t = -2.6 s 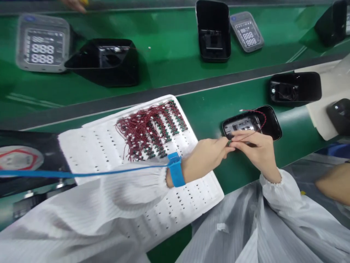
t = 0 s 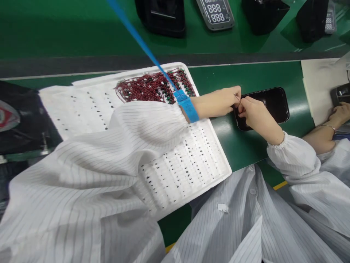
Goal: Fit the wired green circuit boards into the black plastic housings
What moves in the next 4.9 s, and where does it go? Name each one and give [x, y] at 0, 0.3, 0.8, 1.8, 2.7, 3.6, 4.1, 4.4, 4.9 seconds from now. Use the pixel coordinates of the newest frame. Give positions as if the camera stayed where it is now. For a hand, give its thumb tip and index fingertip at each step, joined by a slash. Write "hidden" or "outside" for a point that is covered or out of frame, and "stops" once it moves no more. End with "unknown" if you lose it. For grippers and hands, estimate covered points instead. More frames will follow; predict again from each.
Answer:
black plastic housing: [262, 108] [264, 111] [261, 111] [304, 71] stops
black plastic housing: [161, 16] [161, 16] outside [265, 104] [258, 101] stops
wired green circuit board: [238, 109] [240, 115] [238, 116] hidden hidden hidden hidden hidden hidden
wired green circuit board: hidden hidden hidden hidden hidden [176, 107] [253, 141] [260, 128] [251, 126]
left hand: [230, 107]/[235, 111] [202, 53]/[204, 56] [175, 33]/[155, 27] [245, 124]/[242, 129] [167, 108]/[177, 116] [164, 111]/[178, 118] [248, 146]/[244, 150] [250, 137]/[251, 133] [251, 122]/[246, 131]
right hand: [245, 113]/[238, 113] [242, 116]/[237, 111] [257, 130]/[253, 130] [284, 92]/[280, 81] [286, 115]/[284, 105] [266, 128]/[256, 125] [247, 150]/[225, 146] [262, 132]/[243, 136] [249, 129]/[248, 135]

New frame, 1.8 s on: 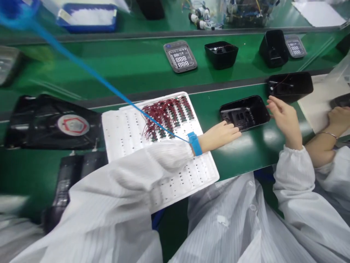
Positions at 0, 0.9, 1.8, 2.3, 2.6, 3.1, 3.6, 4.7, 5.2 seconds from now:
wired green circuit board: hidden hidden [174, 120] [232, 144] [240, 133] [235, 133] [230, 117] [228, 121] [229, 121]
left hand: [235, 133]/[235, 139] [169, 122]/[179, 128] [165, 122]/[176, 128] [222, 145]/[224, 152] [231, 141]/[234, 138] [233, 129]/[231, 137] [229, 111]/[227, 116] [221, 119]/[222, 119] [223, 121]/[224, 118]
right hand: [269, 104]/[267, 96] [271, 123]/[269, 114] [251, 135]/[243, 133] [224, 151]/[211, 150] [239, 135]/[229, 142] [234, 136]/[235, 142] [231, 115]/[226, 114] [227, 116]/[230, 123] [232, 122]/[229, 123]

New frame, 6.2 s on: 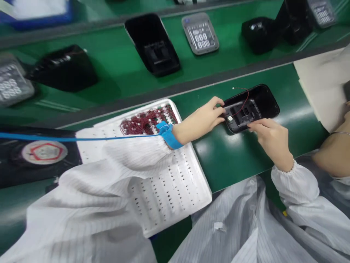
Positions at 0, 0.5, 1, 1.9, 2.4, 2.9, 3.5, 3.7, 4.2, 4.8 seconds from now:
black plastic housing: [251, 109] [286, 81] [287, 78] stops
black plastic housing: [153, 45] [142, 45] [236, 131] [240, 122] [240, 120] [240, 120] [240, 120] [240, 120] [240, 120] [245, 118]
wired green circuit board: [230, 118] [262, 88] [264, 86] [264, 86] [264, 86] [264, 86] [264, 86] [264, 86] hidden hidden
wired green circuit board: hidden hidden hidden [159, 147] [154, 172] [250, 146] [229, 142] [228, 130] [226, 124] [223, 121]
left hand: [222, 115]/[224, 111] [172, 70]/[167, 66] [214, 161]/[214, 167] [146, 153]/[164, 151] [155, 168]/[151, 173] [234, 156]/[243, 148] [230, 142]/[224, 150] [227, 128]/[221, 138] [223, 123]/[221, 131] [217, 120]/[221, 116]
right hand: [258, 125]/[247, 126] [281, 99]/[274, 95] [254, 137]/[249, 134] [248, 136]/[244, 133] [252, 147]/[248, 141] [244, 149]/[234, 141] [228, 142]/[229, 148] [228, 132]/[225, 134] [227, 125]/[226, 126] [227, 128]/[226, 131]

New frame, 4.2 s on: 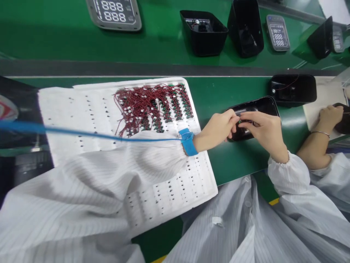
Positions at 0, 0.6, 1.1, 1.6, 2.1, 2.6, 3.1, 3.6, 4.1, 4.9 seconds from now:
black plastic housing: [253, 117] [254, 117] [255, 118] [255, 116] [256, 118] [256, 120] [255, 119] [256, 119] [254, 122] [256, 123]
wired green circuit board: [240, 120] [232, 117] [233, 120] [236, 128] [235, 130] hidden hidden hidden [233, 124] hidden
left hand: [236, 118]/[235, 125] [228, 115]/[231, 111] [229, 113]/[231, 111] [227, 111]/[234, 112] [224, 115]/[234, 103] [225, 117]/[237, 105] [223, 118]/[236, 106] [225, 117]/[237, 105] [223, 113]/[229, 111] [231, 131]/[227, 132]
right hand: [241, 121]/[238, 121] [235, 124]/[233, 127] [237, 122]/[232, 128] [228, 113]/[233, 118] [237, 118]/[235, 121] [235, 123]/[235, 123] [231, 114]/[230, 114] [230, 116]/[230, 119] [254, 133]/[241, 132] [248, 135]/[244, 137]

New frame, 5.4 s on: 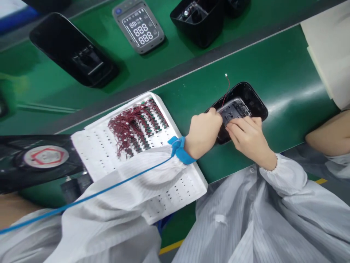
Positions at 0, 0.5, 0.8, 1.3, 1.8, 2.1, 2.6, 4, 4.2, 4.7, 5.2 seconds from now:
black plastic housing: [240, 112] [247, 103] [267, 71] [287, 50] stops
black plastic housing: [74, 51] [74, 51] [74, 51] outside [41, 74] [209, 135] [227, 116] [213, 124] stops
wired green circuit board: hidden hidden [241, 85] [256, 59] [256, 59] [256, 59] [256, 59] [256, 59] [256, 59] [256, 59] hidden
wired green circuit board: hidden hidden hidden hidden hidden hidden [147, 144] [197, 168] [206, 154] [218, 165] [206, 127]
left hand: [214, 121]/[216, 124] [224, 111]/[225, 112] [216, 72]/[215, 66] [82, 57]/[81, 66] [133, 143]/[151, 140] [214, 164]/[218, 163] [135, 152]/[155, 145] [165, 188]/[180, 192] [193, 166]/[204, 161] [210, 163]/[213, 160] [205, 122]/[200, 131]
right hand: [229, 127]/[226, 130] [231, 133]/[229, 131] [249, 99]/[249, 100] [249, 100]/[248, 95] [237, 118]/[228, 82] [256, 122]/[242, 93] [249, 110]/[253, 89] [178, 194]/[166, 171] [203, 166]/[188, 152] [215, 169]/[225, 174] [209, 124]/[204, 126]

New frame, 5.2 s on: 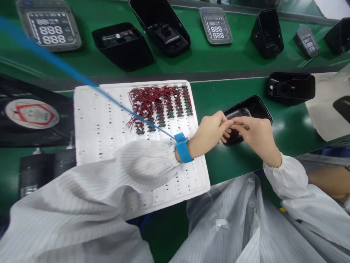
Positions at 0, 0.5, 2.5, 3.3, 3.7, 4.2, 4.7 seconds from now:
black plastic housing: [247, 118] [244, 117] [287, 91] [303, 83] [307, 86] stops
black plastic housing: [163, 28] [163, 28] [236, 102] [247, 114] stops
wired green circuit board: [231, 126] [226, 126] [266, 92] [280, 84] hidden hidden hidden
left hand: [231, 121]/[226, 127] [218, 124]/[217, 128] [230, 130]/[229, 136] [212, 134]/[219, 132] [160, 131]/[172, 129] [158, 117]/[164, 124] [156, 122]/[165, 133]
right hand: [233, 124]/[226, 125] [229, 127]/[228, 132] [266, 93]/[267, 91] [277, 76]/[277, 77] [241, 101]/[237, 87] [254, 113]/[248, 99] [253, 130]/[246, 124]

